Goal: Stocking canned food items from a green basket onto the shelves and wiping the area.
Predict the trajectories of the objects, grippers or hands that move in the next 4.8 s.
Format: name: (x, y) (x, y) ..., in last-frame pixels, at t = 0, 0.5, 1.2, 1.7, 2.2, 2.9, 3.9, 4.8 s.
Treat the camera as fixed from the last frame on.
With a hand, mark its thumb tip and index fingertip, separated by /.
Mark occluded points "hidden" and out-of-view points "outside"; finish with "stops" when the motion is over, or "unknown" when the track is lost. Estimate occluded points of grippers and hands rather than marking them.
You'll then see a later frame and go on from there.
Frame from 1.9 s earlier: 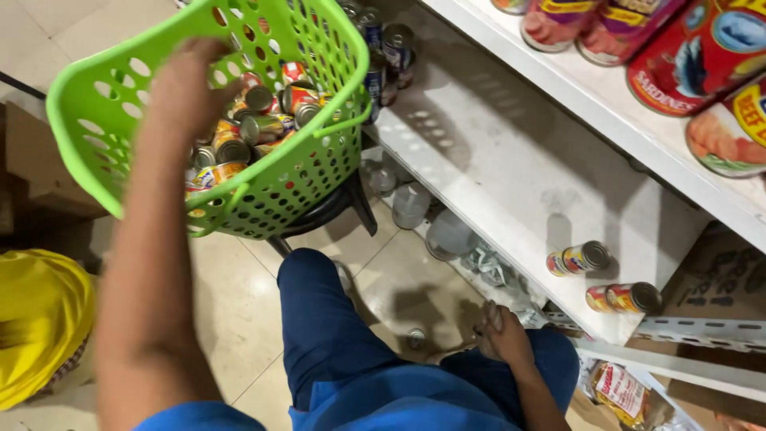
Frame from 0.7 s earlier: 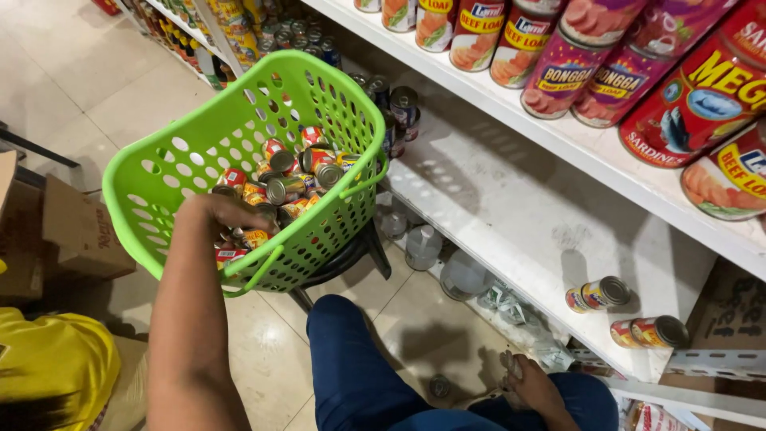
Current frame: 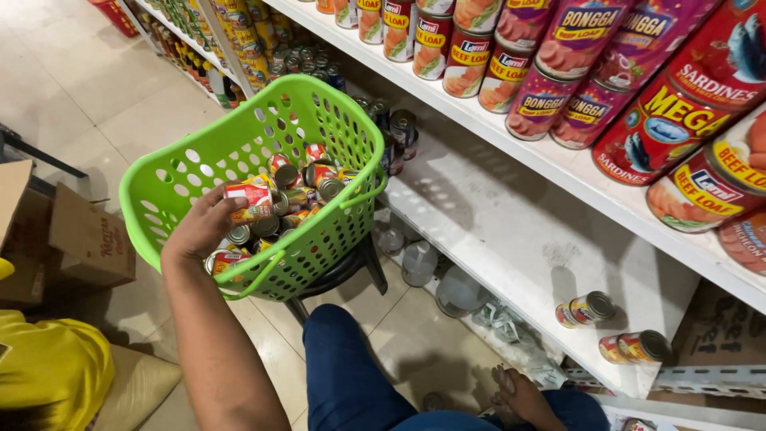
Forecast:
grey-brown wiping cloth: (503, 387) (505, 382) (505, 332) (516, 313) (542, 319) (530, 319) (507, 360) (502, 374)
small red and orange can: (249, 198) (238, 187) (413, 238) (484, 282) (484, 297) (491, 355) (563, 336) (657, 333)
left hand: (238, 203)/(244, 189) (228, 188)/(241, 174) (391, 217)/(416, 218) (480, 287)/(506, 292) (515, 335)/(486, 276) (506, 384)/(498, 340) (575, 366)/(570, 317) (666, 357)/(658, 317)
right hand: (499, 393)/(502, 371) (497, 393)/(496, 380) (500, 330)/(521, 313) (482, 343)/(513, 314) (548, 324)/(555, 307) (526, 310)/(541, 297) (499, 367)/(504, 345) (495, 368)/(504, 360)

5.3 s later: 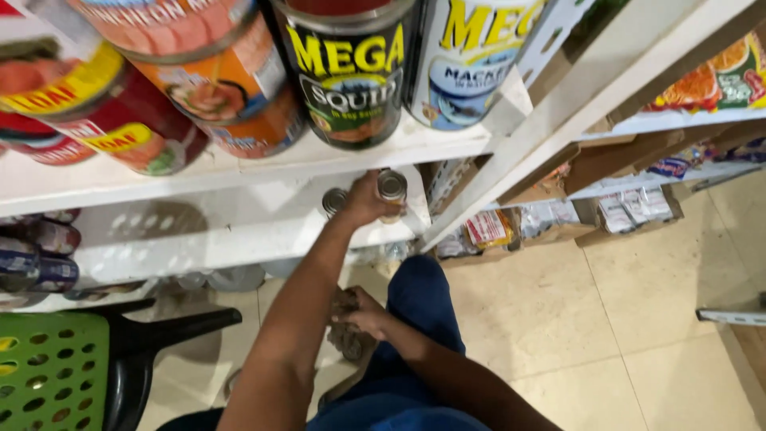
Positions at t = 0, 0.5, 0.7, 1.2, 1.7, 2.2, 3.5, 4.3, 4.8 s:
grey-brown wiping cloth: (347, 323) (344, 313) (344, 316) (343, 314) (344, 315) (346, 313) (355, 299) (364, 310) (328, 295)
small red and orange can: (390, 189) (388, 183) (389, 184) (392, 183) (391, 186) (394, 187) (406, 183) stops
left hand: (401, 209)/(390, 176) (400, 203)/(389, 173) (401, 203)/(388, 175) (405, 208)/(388, 174) (403, 209)/(385, 180) (405, 212)/(388, 172) outside outside outside
right hand: (329, 316)/(341, 294) (328, 313)/(340, 291) (328, 313)/(339, 291) (328, 311)/(338, 292) (328, 313)/(340, 289) (331, 310)/(341, 289) (357, 281)/(350, 280) (357, 302)/(368, 292) (337, 302)/(326, 278)

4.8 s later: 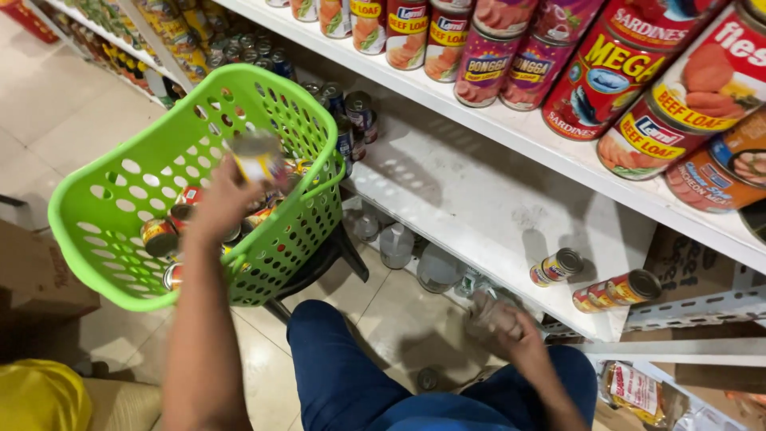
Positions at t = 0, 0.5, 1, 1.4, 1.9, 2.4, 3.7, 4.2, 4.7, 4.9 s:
grey-brown wiping cloth: (491, 321) (464, 327) (477, 329) (479, 319) (486, 319) (508, 337) (493, 357) (495, 354) (480, 356) (484, 357)
small yellow-label can: (257, 159) (365, 260) (458, 347) (465, 356) (469, 345) (470, 307) (553, 250) (544, 252) (539, 255) (538, 255)
left hand: (276, 194)/(260, 153) (480, 362)/(486, 312) (473, 363)/(477, 330) (482, 375)/(471, 343) (499, 368)/(498, 326) (509, 341)/(489, 300) (570, 274)/(576, 239) (557, 276)/(561, 242) (551, 278)/(557, 245) (552, 277)/(556, 245)
right hand: (495, 332)/(499, 307) (454, 355)/(463, 320) (466, 345)/(474, 333) (470, 318)/(483, 311) (504, 327)/(484, 316) (517, 315)/(503, 306) (509, 341)/(508, 349) (508, 344)/(500, 341) (492, 364)/(490, 343) (497, 343)/(496, 344)

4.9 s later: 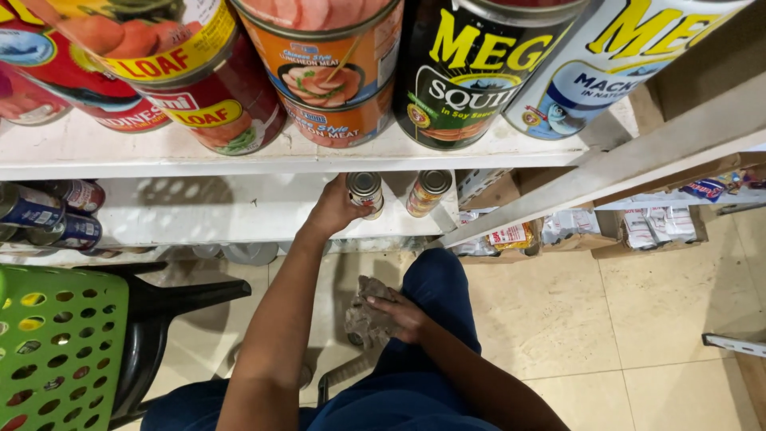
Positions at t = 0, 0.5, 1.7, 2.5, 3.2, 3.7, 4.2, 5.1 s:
grey-brown wiping cloth: (370, 311) (370, 310) (372, 311) (395, 307) (388, 317) (358, 291) (236, 264) (305, 279)
small yellow-label can: (364, 188) (369, 184) (371, 181) (382, 178) stops
small yellow-label can: hidden hidden hidden hidden hidden outside (189, 312) (299, 309)
left hand: (370, 212)/(358, 178) (378, 211)/(361, 171) (392, 208)/(356, 158) outside (61, 265)/(46, 263) outside (230, 339)/(169, 302) (335, 315)/(303, 289)
right hand: (369, 296)/(380, 288) (364, 292)/(380, 285) (358, 290)/(384, 284) (385, 308)/(388, 294) (392, 333)/(388, 315) (384, 316)/(385, 284) (249, 295)/(241, 257) (283, 311)/(301, 298)

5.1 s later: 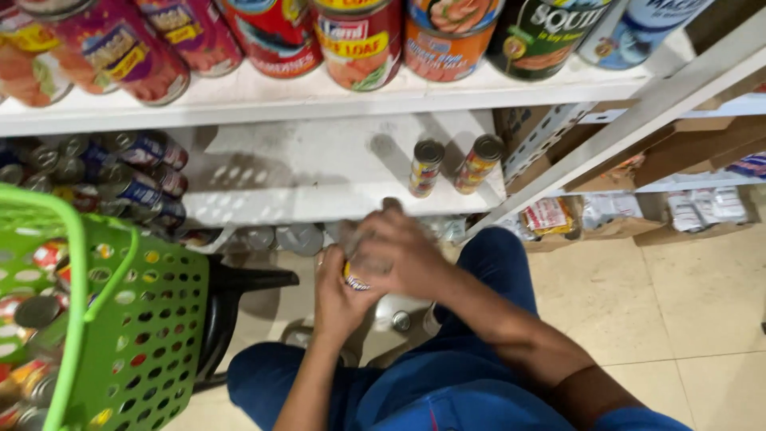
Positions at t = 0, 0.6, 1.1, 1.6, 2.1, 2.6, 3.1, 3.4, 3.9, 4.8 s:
grey-brown wiping cloth: (369, 239) (369, 256) (407, 293) (403, 307) (403, 308) (342, 217) (420, 230) (417, 219) (422, 216) (423, 216)
small yellow-label can: (357, 274) (367, 284) (394, 164) (418, 146) (420, 150) (422, 153) (420, 149) (422, 153) (417, 156) (414, 154)
left hand: (389, 280)/(360, 256) (362, 273)/(391, 275) (421, 176)/(378, 148) (439, 164)/(417, 130) (442, 165)/(417, 133) (438, 174)/(419, 139) (437, 170)/(414, 135) (436, 174)/(415, 140) (429, 177)/(411, 145) (435, 174)/(405, 140)
right hand: (351, 268)/(366, 257) (380, 260)/(380, 249) (404, 258)/(399, 271) (394, 301)/(400, 296) (391, 304)/(396, 295) (369, 256)/(368, 241) (410, 213)/(430, 197) (410, 199)/(421, 181) stops

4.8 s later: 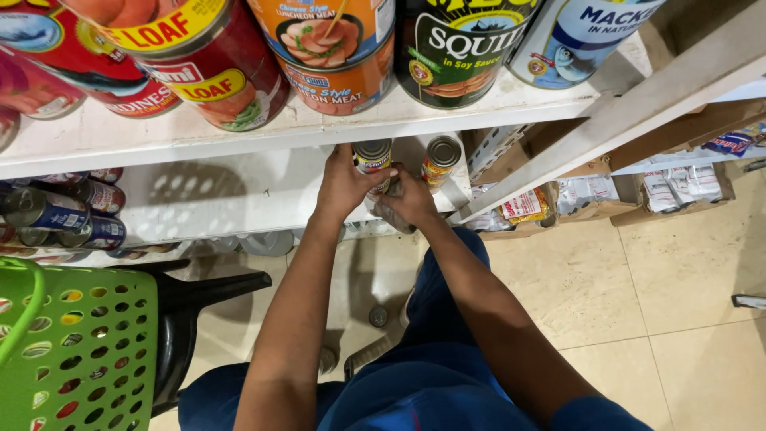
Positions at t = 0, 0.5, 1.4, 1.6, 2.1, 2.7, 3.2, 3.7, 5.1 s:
grey-brown wiping cloth: (393, 215) (388, 217) (243, 217) (214, 212) (178, 207) (162, 207) (140, 228) (162, 204) (233, 174)
small yellow-label can: (372, 154) (368, 160) (122, 206) (88, 206) (75, 197) (75, 195) (47, 206) (52, 203) (174, 193)
stack of two small yellow and red cans: (379, 187) hidden hidden hidden hidden hidden hidden hidden (104, 215)
left hand: (395, 175)/(361, 139) (387, 177)/(352, 143) (158, 208)/(111, 204) (126, 206)/(63, 207) (117, 203)/(49, 203) (109, 200)/(45, 202) (86, 202)/(14, 220) (89, 199)/(25, 209) (208, 201)/(164, 195)
right hand: (375, 199)/(390, 172) (375, 204)/(386, 191) (194, 223)/(201, 208) (161, 220)/(168, 207) (129, 215)/(143, 213) (117, 205)/(137, 212) (105, 226)/(127, 202) (112, 221)/(128, 204) (171, 207)/(148, 177)

